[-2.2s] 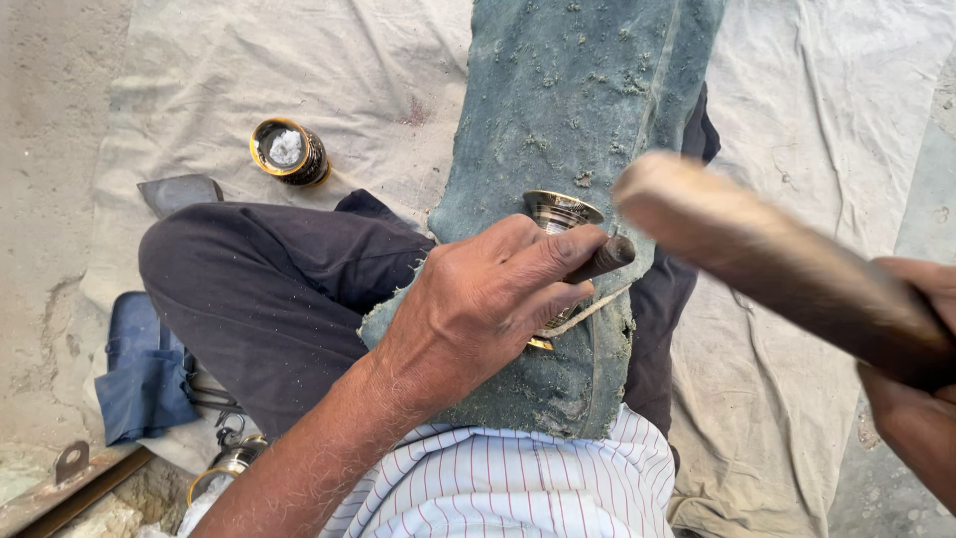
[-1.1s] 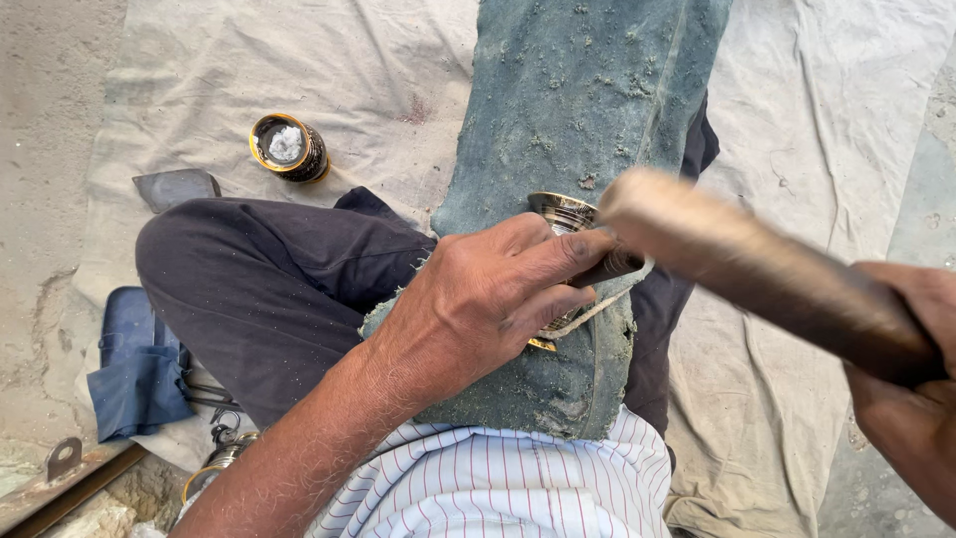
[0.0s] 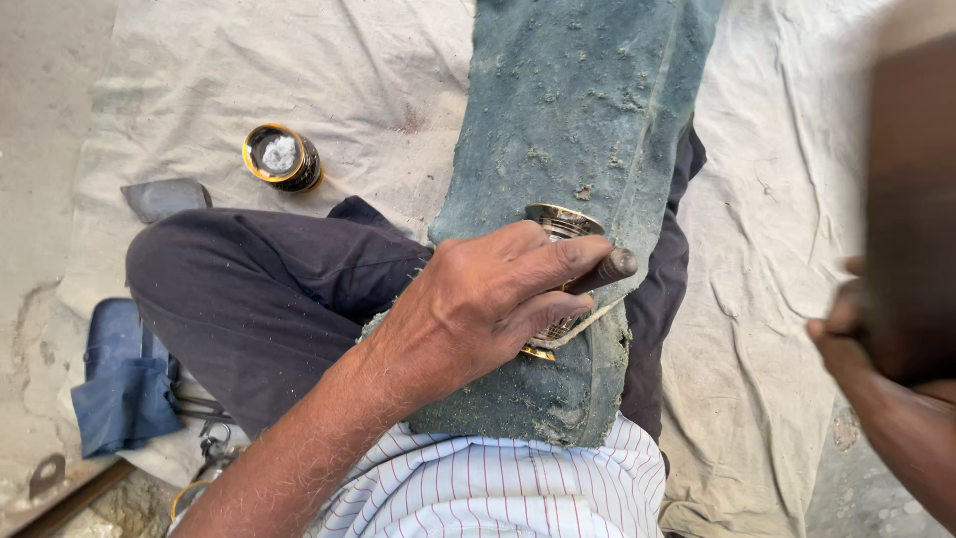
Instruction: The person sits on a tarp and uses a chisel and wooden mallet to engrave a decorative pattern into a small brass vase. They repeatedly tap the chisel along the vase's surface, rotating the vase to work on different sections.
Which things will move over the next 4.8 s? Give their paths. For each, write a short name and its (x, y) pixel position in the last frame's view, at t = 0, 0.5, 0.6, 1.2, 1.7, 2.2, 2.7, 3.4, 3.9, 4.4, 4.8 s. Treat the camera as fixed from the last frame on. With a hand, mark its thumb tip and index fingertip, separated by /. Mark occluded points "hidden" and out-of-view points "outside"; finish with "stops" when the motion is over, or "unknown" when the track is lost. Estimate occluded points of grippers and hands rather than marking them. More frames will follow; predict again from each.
wooden mallet: (914, 217) (907, 268) (833, 294) (839, 245) (796, 284) (911, 416) (768, 300) (772, 270) (734, 315) (828, 276) (776, 255)
metal chisel: (595, 275) (594, 278) (595, 287) (588, 258) (593, 267) (557, 257) (576, 276) (595, 279) (588, 295) (601, 250) (605, 257)
left hand: (587, 313)/(608, 250) (583, 313)/(610, 252) (586, 314)/(607, 257) (587, 294)/(596, 227) (592, 295)/(602, 238) (573, 299)/(568, 229) (581, 298)/(587, 235) (585, 314)/(605, 247) (586, 324)/(616, 267) (603, 291)/(618, 217) (598, 300)/(630, 226)
right hand: (821, 335)/(858, 292) (837, 365)/(857, 349) (840, 372)/(857, 363) (804, 357)/(852, 326) (828, 353)/(873, 330) (814, 388)/(869, 381) (804, 374)/(849, 341) (781, 373)/(830, 338) (762, 390)/(800, 357) (750, 383)/(791, 325) (789, 348)/(815, 306)

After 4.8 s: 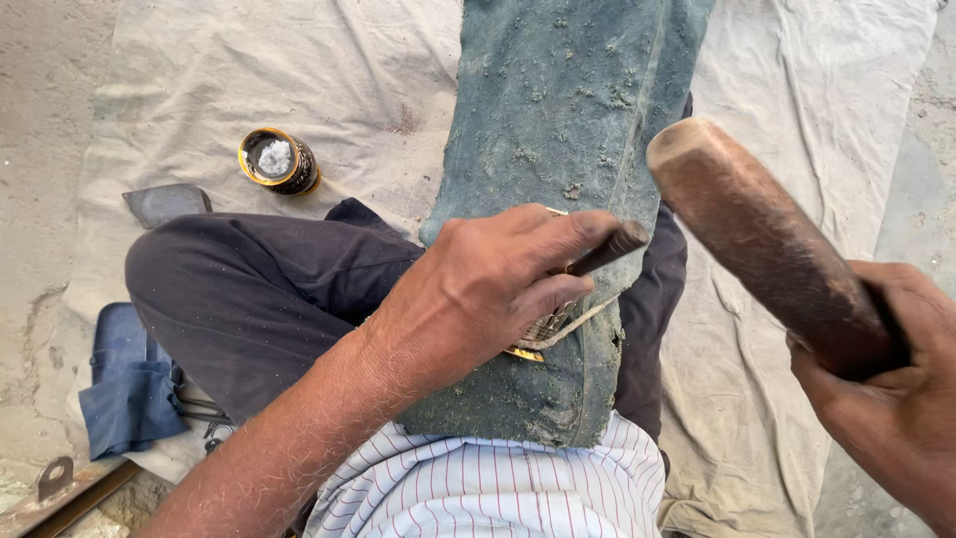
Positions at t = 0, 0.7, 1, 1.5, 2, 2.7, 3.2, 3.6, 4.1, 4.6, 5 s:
wooden mallet: (777, 251) (764, 257) (895, 264) (806, 264) (918, 283) (866, 195) (737, 253) (729, 245) (736, 222) (888, 252) (868, 222)
metal chisel: (597, 256) (605, 270) (613, 269) (605, 271) (606, 253) (610, 267) (608, 268) (612, 266) (614, 266) (617, 258) (613, 257)
left hand: (591, 299)/(622, 224) (591, 308)/(615, 245) (600, 304)/(624, 241) (591, 306)/(626, 238) (596, 296)/(618, 225) (598, 304)/(623, 239) (598, 304)/(628, 239) (600, 301)/(629, 237) (594, 302)/(625, 237) (602, 300)/(626, 234) (594, 298)/(627, 226)
right hand: (790, 346)/(817, 303) (856, 288)/(825, 282) (860, 310)/(836, 295) (832, 343)/(839, 295) (893, 342)/(855, 330) (794, 316)/(796, 257) (796, 321)/(801, 279) (781, 317)/(782, 267) (771, 306)/(782, 263) (775, 317)/(799, 261) (806, 334)/(825, 292)

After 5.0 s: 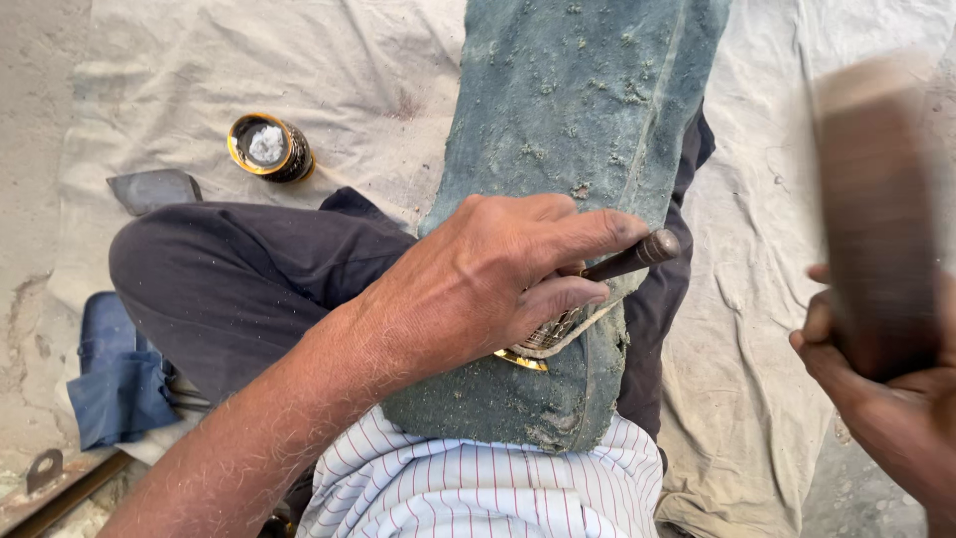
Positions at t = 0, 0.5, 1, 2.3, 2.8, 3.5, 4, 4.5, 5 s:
wooden mallet: (878, 224) (916, 320) (915, 229) (867, 220) (870, 202) (865, 186) (931, 238) (918, 214) (888, 195)
metal chisel: (620, 262) (621, 261) (614, 272) (616, 256) (616, 258) (614, 254) (609, 243) (612, 244) (609, 252)
left hand: (599, 303)/(636, 229) (607, 303)/(631, 234) (598, 304)/(633, 236) (603, 296)/(629, 221) (604, 299)/(635, 225) (598, 298)/(631, 219) (602, 288)/(624, 203) (600, 295)/(621, 217) (592, 295)/(618, 218)
right hand: (809, 336)/(830, 294) (816, 335)/(820, 303) (817, 334)/(840, 286) (827, 328)/(852, 293) (821, 309)/(844, 272) (837, 332)/(837, 306) (831, 318)/(862, 277) (808, 297)/(826, 261) (809, 316)/(828, 275)

